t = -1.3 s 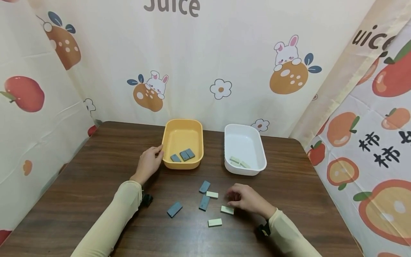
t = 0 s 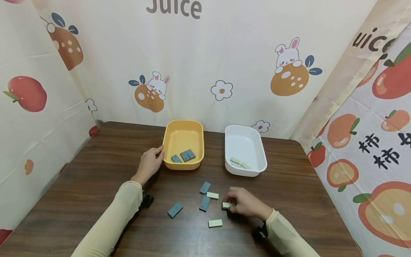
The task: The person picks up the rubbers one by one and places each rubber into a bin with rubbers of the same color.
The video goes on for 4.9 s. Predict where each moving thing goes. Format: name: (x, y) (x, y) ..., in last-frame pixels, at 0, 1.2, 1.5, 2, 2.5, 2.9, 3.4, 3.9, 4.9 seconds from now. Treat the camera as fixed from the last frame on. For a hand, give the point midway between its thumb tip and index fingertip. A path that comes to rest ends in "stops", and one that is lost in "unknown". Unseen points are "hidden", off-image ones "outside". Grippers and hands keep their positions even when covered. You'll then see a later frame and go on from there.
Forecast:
light green rubber: (228, 206) (243, 168) (245, 164) (249, 158) (249, 160) (247, 163) stops
right hand: (227, 208) (243, 171) (246, 166) (249, 158) (250, 161) (250, 161) (247, 160) (246, 155) (265, 156)

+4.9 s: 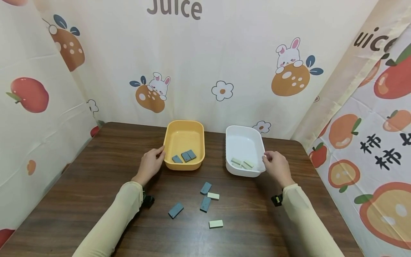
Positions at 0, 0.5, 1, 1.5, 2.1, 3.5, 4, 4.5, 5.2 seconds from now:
blue-grey rubber: (175, 210) (175, 210) (175, 210) (175, 210) (175, 210) (178, 208) (178, 209) (178, 204) (178, 188)
left hand: (163, 150) (163, 149) (164, 151) (172, 157) (181, 172) (185, 211) (181, 214) (179, 209) (183, 190)
right hand: (265, 157) (268, 162) stops

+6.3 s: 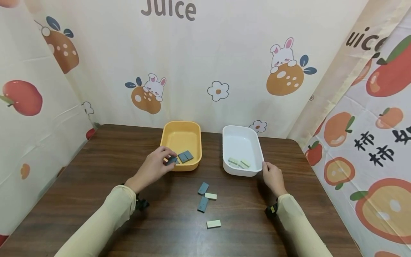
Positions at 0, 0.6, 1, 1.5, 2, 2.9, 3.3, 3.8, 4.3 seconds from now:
blue-grey rubber: (171, 161) (170, 151) (173, 147) (177, 145) (176, 147) (173, 151) stops
left hand: (175, 162) (174, 152) (176, 148) (178, 146) (177, 150) (166, 140) (161, 143) (160, 149) (160, 149)

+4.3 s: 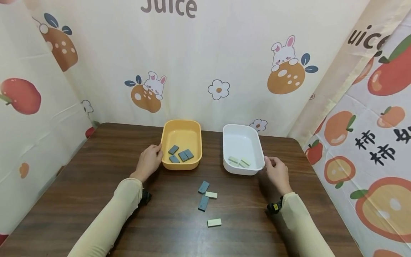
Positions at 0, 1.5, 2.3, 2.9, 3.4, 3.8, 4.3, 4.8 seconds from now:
light green rubber: (211, 195) (211, 195) (211, 194) (214, 194) (219, 188) (221, 183) (225, 168) (234, 155)
right hand: (267, 158) (219, 191) (207, 199) (211, 199) (216, 191) (218, 185) (222, 170) (232, 157)

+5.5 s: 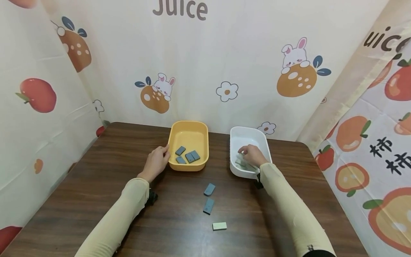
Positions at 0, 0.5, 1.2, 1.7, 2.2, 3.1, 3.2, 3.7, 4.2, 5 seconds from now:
left hand: (168, 149) (168, 149) (168, 149) (168, 149) (168, 149) (168, 148) (167, 148) (169, 151) (173, 151) (193, 159)
right hand: (243, 157) (243, 156) (257, 152) (270, 154) (273, 160) (272, 165) stops

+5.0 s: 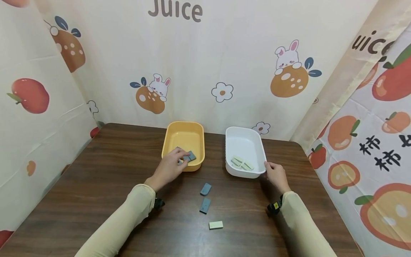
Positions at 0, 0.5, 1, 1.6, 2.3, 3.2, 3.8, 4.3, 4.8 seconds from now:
blue-grey rubber: (205, 189) (205, 189) (205, 189) (207, 188) (207, 189) (204, 184) (202, 178) (199, 172) (192, 162)
left hand: (189, 158) (200, 168) (209, 179) (212, 189) (208, 193) (208, 187) (206, 182) (203, 176) (197, 164)

